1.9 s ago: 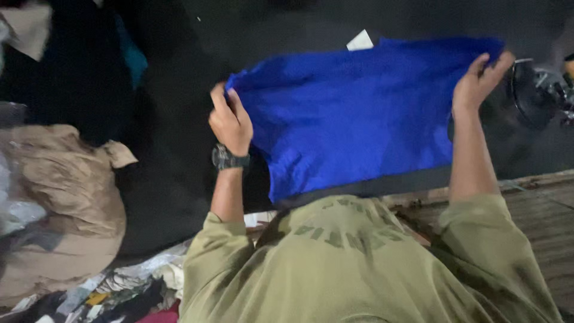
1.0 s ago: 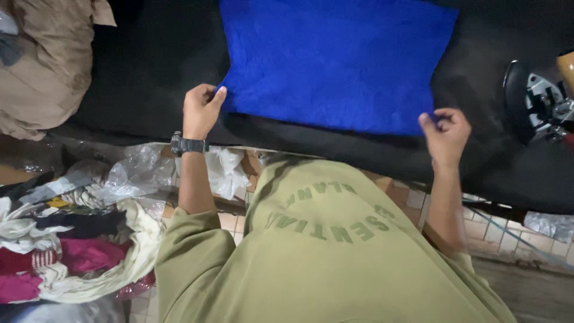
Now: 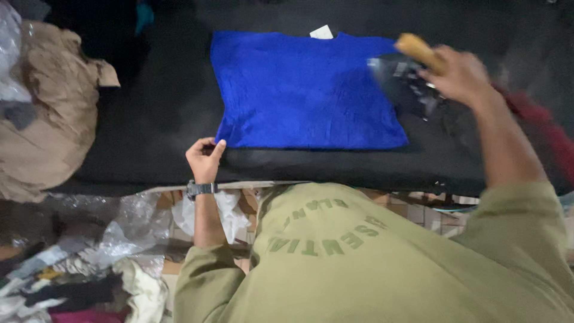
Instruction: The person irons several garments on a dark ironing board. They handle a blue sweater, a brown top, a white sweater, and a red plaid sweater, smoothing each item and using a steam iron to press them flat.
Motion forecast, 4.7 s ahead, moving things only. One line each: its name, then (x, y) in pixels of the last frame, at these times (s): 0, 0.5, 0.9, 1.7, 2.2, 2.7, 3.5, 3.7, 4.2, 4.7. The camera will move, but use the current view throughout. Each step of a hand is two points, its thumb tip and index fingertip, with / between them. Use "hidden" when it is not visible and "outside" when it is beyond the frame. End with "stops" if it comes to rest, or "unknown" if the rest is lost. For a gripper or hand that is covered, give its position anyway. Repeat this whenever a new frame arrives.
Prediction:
steam iron with wooden handle: (411, 76) (374, 49) (374, 145) (337, 96) (313, 64) (225, 46) (238, 121) (287, 70) (290, 152) hidden
left hand: (223, 139)/(217, 141) (223, 144)/(217, 146) (214, 151)/(206, 153) (227, 57)/(212, 55) (223, 38)/(214, 36) (224, 130)/(213, 136) (180, 101)/(180, 95) (246, 129)/(231, 103) (241, 138)/(232, 114) (242, 136)/(230, 113)
right hand: (417, 75)/(431, 54) (371, 43)/(379, 24) (398, 162)/(385, 147) unknown

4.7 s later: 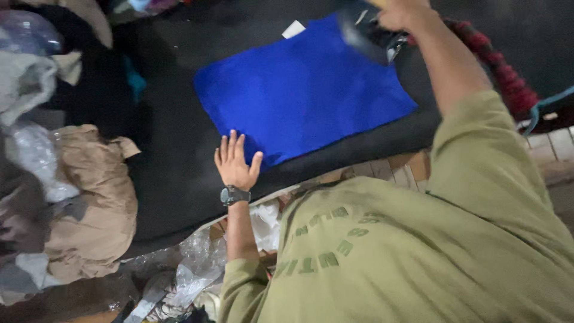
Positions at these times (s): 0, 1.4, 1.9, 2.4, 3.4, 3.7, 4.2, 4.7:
blue knit top: (300, 90) hidden (315, 65) (318, 87) (315, 84) (314, 84) (316, 91) (311, 82)
steam iron with wooden handle: hidden (475, 23) (475, 23) (475, 23) (474, 22) (456, 17) (339, 12) (393, 97)
left hand: (260, 152)/(242, 135) (308, 135)/(281, 111) (252, 146)/(256, 134) (224, 104)/(216, 103) (212, 72)/(200, 75) (214, 72)/(205, 76) (208, 64)/(199, 68) (248, 153)/(241, 153)

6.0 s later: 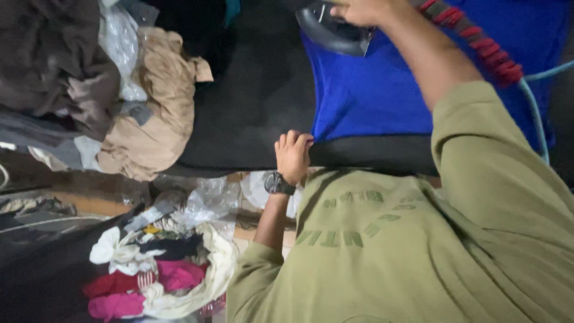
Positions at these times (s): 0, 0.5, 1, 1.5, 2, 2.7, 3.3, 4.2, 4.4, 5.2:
blue knit top: (413, 72) (430, 73) (430, 73) (430, 73) (430, 73) (430, 73) (427, 62) outside outside hidden
steam iron with wooden handle: (336, 25) (324, 133) (376, 109) (436, 82) (495, 55) outside outside stops
brown ribbed short-sleeve top: (54, 67) (54, 67) (54, 67) (54, 67) (54, 67) (54, 67) (54, 67) (54, 67) (54, 67) (58, 55)
left hand: (307, 144)/(308, 139) (265, 105)/(265, 101) (340, 124)/(333, 96) (333, 123)/(320, 96) (330, 123)/(313, 96) (327, 119)/(308, 95) (313, 86)/(316, 89) unknown
right hand: (318, 10)/outside (338, 140)/(304, 127) unknown

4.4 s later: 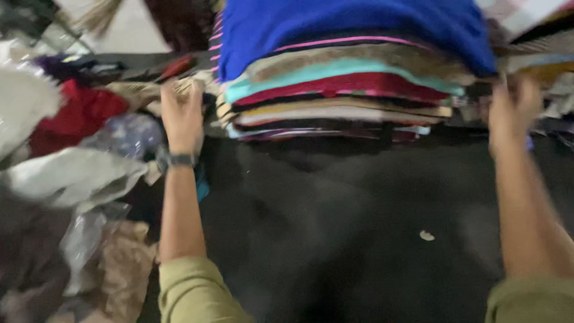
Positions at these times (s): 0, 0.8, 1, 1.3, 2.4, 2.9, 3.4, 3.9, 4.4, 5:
brown ribbed short-sleeve top: (34, 256) (32, 263) (195, 230) (349, 238) (323, 243) (353, 302) (357, 251) (354, 248) (350, 251) (356, 259)
left hand: (195, 82)/(179, 78) (106, 227)/(93, 213) (256, 252)/(264, 232) (270, 277)/(262, 256) (235, 242)/(233, 240) outside (249, 197)/(229, 187) (291, 305)/(286, 306) outside (332, 248)/(325, 234)
right hand: (499, 87)/(501, 88) (337, 303)/(339, 278) (331, 292)/(335, 264) (399, 267)/(402, 268) (363, 214)/(367, 201) (537, 294)/(537, 296) (477, 213)/(480, 217) (429, 315)/(431, 311) outside (373, 242)/(378, 225)

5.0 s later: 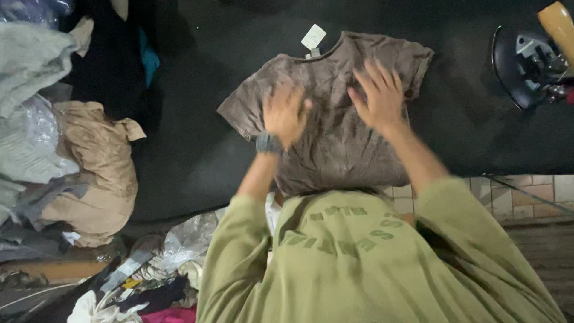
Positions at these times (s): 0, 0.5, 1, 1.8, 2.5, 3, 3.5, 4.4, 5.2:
steam iron with wooden handle: (534, 63) (534, 63) (534, 63) (534, 63) (535, 60) (536, 58) (429, 71) (353, 88) (292, 70)
left hand: (307, 103)/(298, 90) (297, 71)/(275, 50) (371, 78)/(376, 61) (405, 37)/(402, 29) (226, 91)/(220, 97) (256, 78)/(258, 70) (267, 78)/(259, 64) (268, 78)/(256, 75) (228, 102)/(215, 92)
right hand: (352, 91)/(358, 70) (333, 53)/(338, 27) (418, 66)/(431, 56) (373, 120)/(380, 97) (344, 156)/(351, 145) (523, 61)/(547, 51) (433, 69)/(450, 26) (364, 81)/(366, 67) (296, 63)/(300, 40)

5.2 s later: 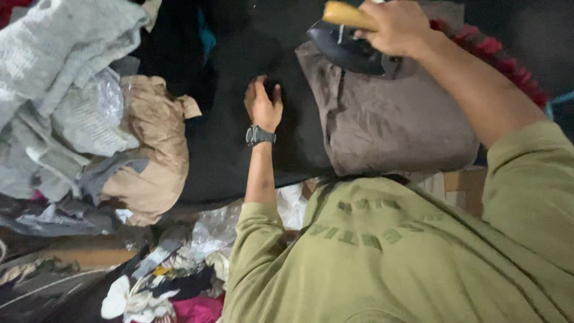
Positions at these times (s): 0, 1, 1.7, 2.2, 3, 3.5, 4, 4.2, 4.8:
steam iron with wooden handle: (352, 43) (470, 135) (443, 35) (473, 89) outside outside outside outside outside
brown ribbed short-sleeve top: (395, 103) (395, 103) (395, 103) (395, 103) (395, 103) (383, 92) (383, 62) stops
left hand: (278, 81)/(266, 71) (296, 119)/(280, 103) (301, 128)/(284, 113) (307, 136)/(295, 121) (357, 161)/(354, 139) (330, 181)/(339, 176) (314, 86)/(308, 94) (311, 73)/(304, 84) (331, 139)/(323, 148)
right hand: (354, 37)/(359, 13) (495, 141)/(493, 122) (430, 25)/(436, 2) (496, 88)/(490, 65) (434, 120)/(431, 94) (460, 161)/(455, 152) (443, 49)/(453, 48) (446, 50)/(458, 44) outside

